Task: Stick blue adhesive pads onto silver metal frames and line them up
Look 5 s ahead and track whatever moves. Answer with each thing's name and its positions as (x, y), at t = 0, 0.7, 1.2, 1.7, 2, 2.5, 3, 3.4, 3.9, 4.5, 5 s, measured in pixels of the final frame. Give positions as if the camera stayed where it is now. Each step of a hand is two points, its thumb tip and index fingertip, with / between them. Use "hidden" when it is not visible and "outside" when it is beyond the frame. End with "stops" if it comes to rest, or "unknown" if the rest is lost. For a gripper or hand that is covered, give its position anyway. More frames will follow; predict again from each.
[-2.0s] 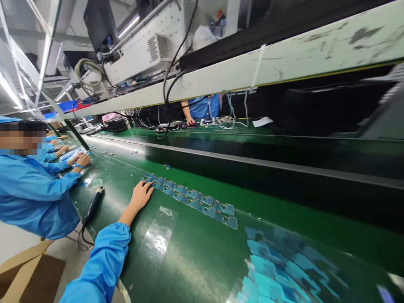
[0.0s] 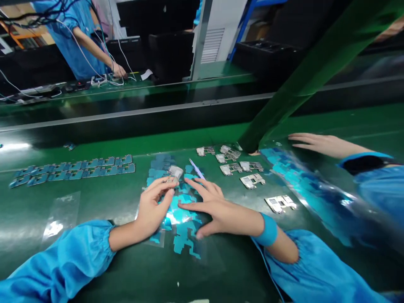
silver metal frame: (174, 175) (186, 190) (191, 207) (183, 202) (188, 200) (184, 209) (184, 195) (187, 198) stops
blue adhesive pad: hidden hidden (208, 173) (191, 195) (188, 189) (192, 182) (187, 191) (187, 197) stops
clear sheet of blue pads: (187, 219) (192, 228) stops
left hand: (172, 192)/(177, 188) (185, 206)/(190, 201) (187, 215)/(186, 216) (188, 213)/(185, 198) (191, 211)/(183, 189) (190, 209)/(187, 196) (173, 183)/(185, 188) (180, 193)/(189, 189) stops
right hand: (200, 236)/(183, 208) (210, 204)/(201, 198) (226, 179)/(219, 176) (202, 195)/(204, 195) (200, 192)/(199, 191) (204, 187)/(207, 189) (201, 192)/(202, 195) (201, 197)/(204, 199) stops

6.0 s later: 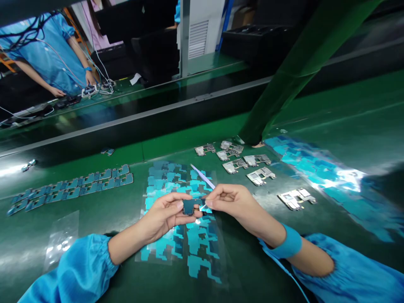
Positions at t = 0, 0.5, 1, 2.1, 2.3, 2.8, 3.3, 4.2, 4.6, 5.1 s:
silver metal frame: (192, 207) (193, 206) (194, 207) (199, 208) (190, 214) (4, 241) (10, 217) hidden hidden hidden
blue adhesive pad: (191, 206) (191, 205) (192, 206) (198, 206) (190, 211) (4, 241) (10, 217) hidden hidden hidden
blue adhesive pad: hidden hidden hidden hidden hidden hidden hidden hidden (207, 196) (232, 151)
left hand: (186, 204)/(190, 199) (186, 203)/(190, 198) (187, 203)/(190, 197) (193, 208)/(189, 201) (191, 218)/(182, 207) outside/(6, 241) (12, 221)/(19, 217) (191, 225)/(194, 221) (196, 241)/(195, 222) (184, 211)/(212, 194)
right hand: (206, 203)/(209, 204) (205, 202)/(208, 204) (204, 202)/(208, 203) (199, 210)/(198, 202) (203, 224)/(193, 198) (205, 214)/(201, 197) (202, 240)/(189, 191) (208, 234)/(203, 225) (219, 194)/(216, 195) (249, 159)/(242, 161)

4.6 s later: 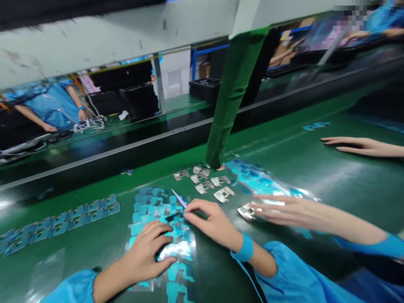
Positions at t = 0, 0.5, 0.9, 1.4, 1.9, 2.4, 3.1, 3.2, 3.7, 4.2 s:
silver metal frame: (181, 175) (181, 175) (177, 176) (187, 190) (187, 199) stops
blue adhesive pad: (177, 218) (193, 179) (193, 179) (189, 185) (186, 197) stops
left hand: (175, 264)/(174, 245) (155, 232)/(181, 216) (179, 182)/(175, 176) (184, 197)/(181, 184) (184, 205)/(183, 192) (185, 204)/(183, 191) (186, 207)/(184, 196) stops
right hand: (185, 215)/(184, 216) (203, 186)/(204, 186) (205, 182)/(205, 181) (199, 188)/(199, 187) (193, 194)/(194, 195) (193, 195)/(195, 197) (195, 197)/(196, 199) (195, 196)/(196, 199) (194, 197)/(197, 199) (191, 196)/(193, 203)

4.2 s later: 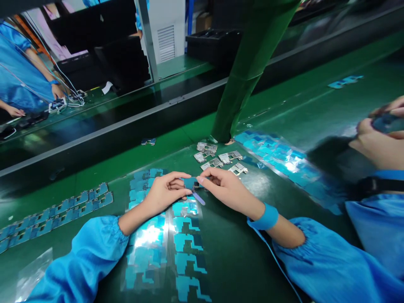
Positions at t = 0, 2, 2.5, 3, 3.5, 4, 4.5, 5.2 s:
silver metal frame: (193, 183) outside outside outside stops
blue adhesive pad: (191, 183) outside outside outside stops
clear sheet of blue pads: (189, 248) (189, 248) (189, 248) (189, 248) (189, 248) (189, 248) (197, 242) (210, 242)
left hand: (194, 193)/(189, 179) outside outside (122, 241)/(131, 221) (187, 222)/(183, 193) (184, 214)/(184, 195) (191, 222)/(186, 194) (189, 224)/(185, 195)

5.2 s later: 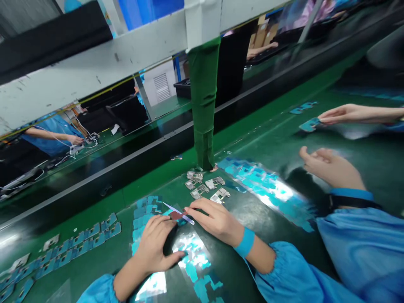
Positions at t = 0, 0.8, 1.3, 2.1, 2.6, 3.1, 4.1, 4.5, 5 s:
silver metal frame: hidden (191, 192) (181, 215) (184, 211) stops
blue adhesive pad: (177, 216) (206, 171) (187, 202) (183, 210) stops
left hand: (181, 249)/(176, 222) (200, 198)/(186, 180) (191, 224)/(179, 208) (176, 208)/(179, 203) stops
right hand: (196, 214)/(185, 212) (215, 179)/(214, 178) (194, 202)/(196, 200) (189, 209)/(194, 209) stops

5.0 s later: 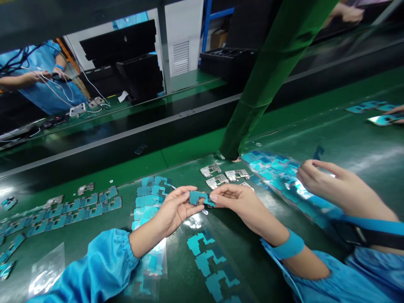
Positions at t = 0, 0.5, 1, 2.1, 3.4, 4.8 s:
silver metal frame: (200, 199) (200, 199) (200, 199) (201, 199) (202, 200) (86, 244)
blue adhesive pad: (199, 198) (199, 198) (199, 197) (200, 197) (201, 198) (86, 244)
left hand: (190, 193)/(194, 190) (190, 193)/(194, 189) (191, 193)/(194, 189) (193, 192)/(195, 189) (195, 194)/(196, 191) (83, 248)/(83, 240)

